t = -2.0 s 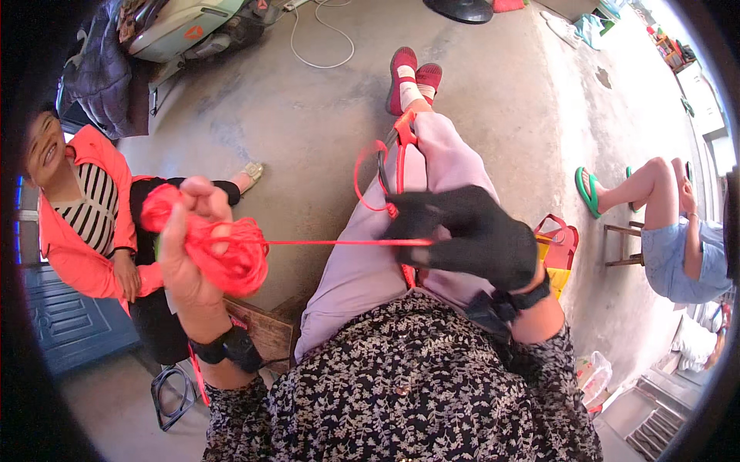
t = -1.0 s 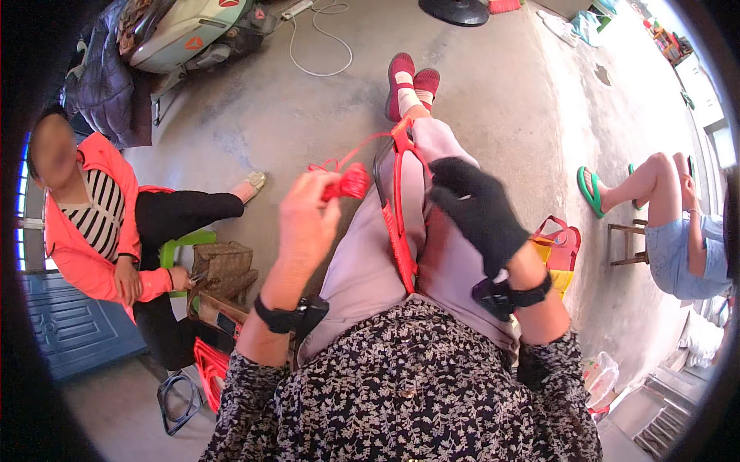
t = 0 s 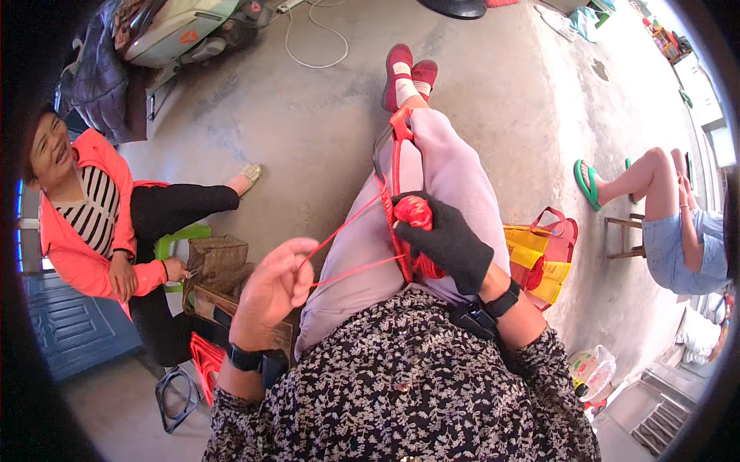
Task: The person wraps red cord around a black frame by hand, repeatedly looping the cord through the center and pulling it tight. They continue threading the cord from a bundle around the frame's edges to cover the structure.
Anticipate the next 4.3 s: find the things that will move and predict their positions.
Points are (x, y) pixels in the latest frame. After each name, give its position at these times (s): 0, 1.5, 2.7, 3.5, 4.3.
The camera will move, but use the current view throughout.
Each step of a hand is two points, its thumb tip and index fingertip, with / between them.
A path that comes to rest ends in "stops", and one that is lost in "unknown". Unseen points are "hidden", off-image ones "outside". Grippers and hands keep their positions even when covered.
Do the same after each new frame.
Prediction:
bundle of red cord: (416, 225) (231, 223) (336, 155) (500, 207) (395, 224)
left hand: (286, 252)/(311, 246) (177, 184)/(229, 170) (347, 164)/(340, 146) (369, 158)/(406, 164) (277, 303)/(283, 309)
right hand: (397, 227)/(400, 210) (366, 194)/(359, 150) (558, 193)/(556, 175) (533, 207)/(481, 181) (389, 231)/(400, 213)

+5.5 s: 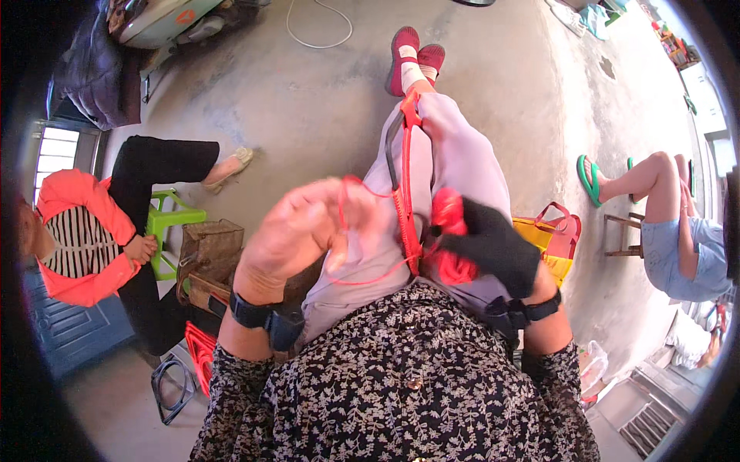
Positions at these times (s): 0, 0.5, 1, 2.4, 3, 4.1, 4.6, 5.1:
bundle of red cord: (450, 233) (417, 173) (266, 188) (300, 155) (512, 189) (472, 179) (339, 158) (218, 243)
left hand: (350, 214)/(377, 217) (386, 189)/(400, 174) (206, 146)/(244, 133) (313, 171)/(307, 150) (378, 202)/(402, 199) (323, 180)/(345, 136) (315, 153)/(333, 141) (189, 213)/(215, 183)
right hand: (443, 233)/(436, 212) (441, 196)/(432, 158) (396, 182)/(421, 99) (459, 183)/(463, 153) (553, 163)/(508, 149) (473, 175)/(472, 151) (413, 190)/(428, 132) (412, 268)/(408, 256)

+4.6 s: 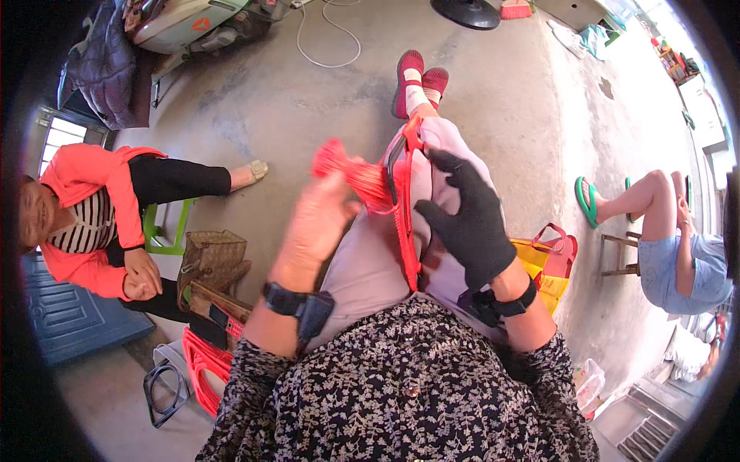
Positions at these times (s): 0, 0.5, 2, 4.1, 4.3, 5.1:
bundle of red cord: (353, 176) (242, 243) (488, 226) (263, 217) (355, 214) (394, 187)
left hand: (331, 169)/(348, 159) (218, 212)/(243, 187) (377, 201)/(414, 188) (246, 185)/(253, 180) (371, 200)/(368, 189) (373, 202)/(378, 180)
right hand: (421, 208)/(437, 155) (420, 276)/(417, 266) (491, 212)/(480, 188) (485, 316)/(468, 305) (520, 363)/(501, 352) (414, 205)/(417, 182)

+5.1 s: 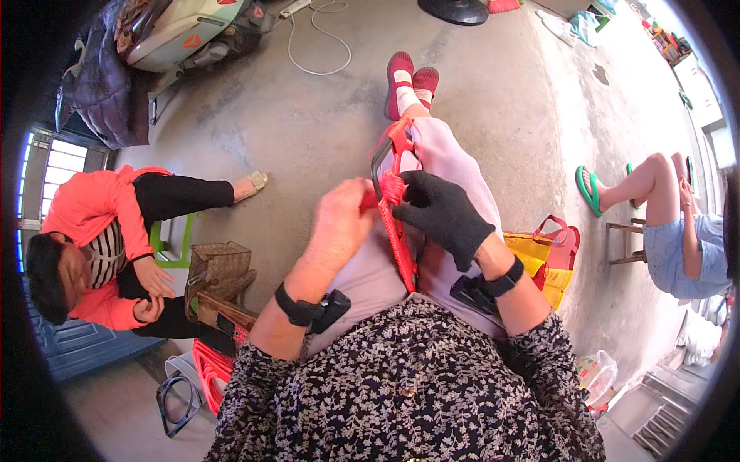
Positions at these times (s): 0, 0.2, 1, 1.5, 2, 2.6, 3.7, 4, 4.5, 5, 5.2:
bundle of red cord: (384, 191) (430, 171) (415, 239) (459, 203) (344, 182) (265, 235) (396, 177) (486, 200) (411, 234) (487, 187) (431, 183)
left hand: (364, 208)/(368, 185) (366, 197)/(367, 171) (277, 289)/(294, 290) (310, 212)/(327, 171) (322, 176)/(336, 167) (266, 211)/(274, 192) (377, 200)/(374, 165) (364, 208)/(392, 184) (294, 249)/(314, 245) (275, 233)/(305, 212) (353, 192)/(363, 168)
right hand: (404, 208)/(407, 184) (437, 183)/(436, 161) (401, 237)/(395, 227) (461, 200)/(458, 178) (406, 209)/(411, 159) (451, 278)/(441, 277) (409, 189)/(411, 169) (507, 177)/(472, 164) (400, 222)/(388, 225) (506, 168)/(485, 156) (442, 205)/(444, 177)

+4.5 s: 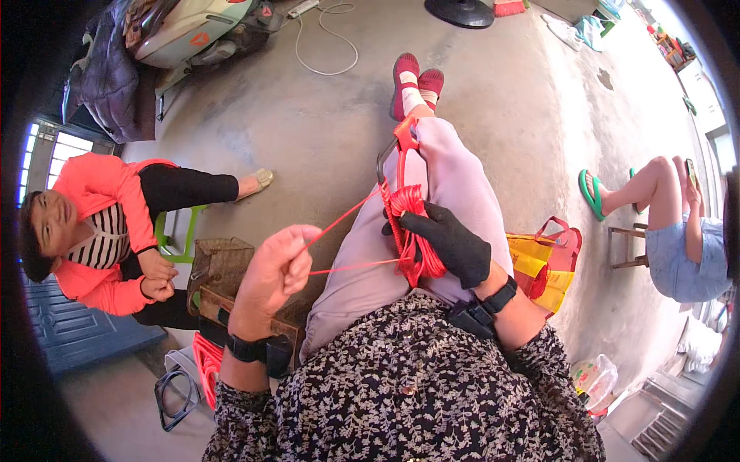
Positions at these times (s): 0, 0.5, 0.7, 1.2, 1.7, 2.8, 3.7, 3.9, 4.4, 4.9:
bundle of red cord: (414, 229) (488, 183) (434, 179) (320, 167) (231, 218) (330, 168) (493, 178) (537, 249) (401, 233) (410, 238)
left hand: (298, 240)/(318, 237) (280, 220)/(310, 201) (357, 184)/(367, 162) (287, 157)/(310, 148) (214, 184)/(232, 181) (340, 185)/(332, 163) (370, 192)/(404, 176) (315, 153)/(371, 145) (269, 277)/(282, 271) (301, 298)/(322, 269)
right hand: (403, 216)/(391, 219) (507, 164)/(487, 153) (444, 201)/(447, 173) (406, 195)/(428, 136) (457, 226)/(442, 231) (455, 192)/(458, 166) (530, 154)/(490, 141) (552, 199)/(506, 181) (388, 244)/(406, 232) (395, 255)/(405, 231)

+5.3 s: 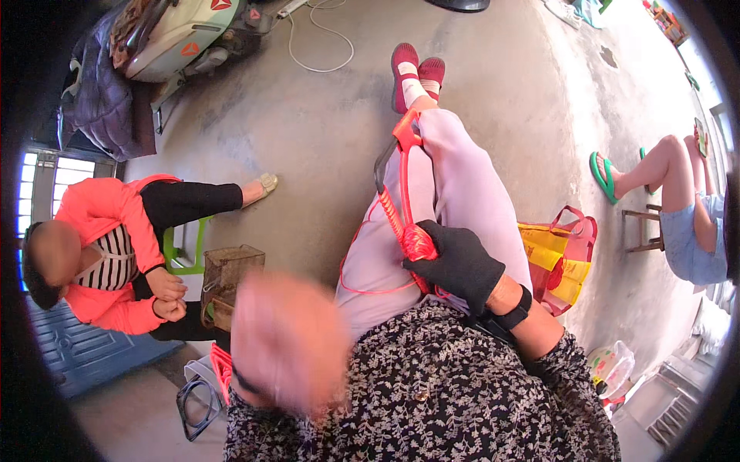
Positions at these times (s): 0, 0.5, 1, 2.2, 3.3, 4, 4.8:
bundle of red cord: (419, 245) (410, 250) (413, 270) (524, 214) (409, 227) (333, 217) (289, 264)
left hand: (279, 333)/(292, 366) (367, 208)/(377, 198) (372, 228)/(383, 230) (374, 288)/(387, 292) (395, 221)/(394, 214) (295, 194)/(325, 183) (263, 252)/(278, 232)
right hand: (406, 262)/(415, 238) (402, 263)/(410, 248) (411, 282)/(411, 262) (531, 182)/(509, 174) (423, 257)/(429, 242) (451, 212)/(462, 169) (467, 308)/(465, 311)

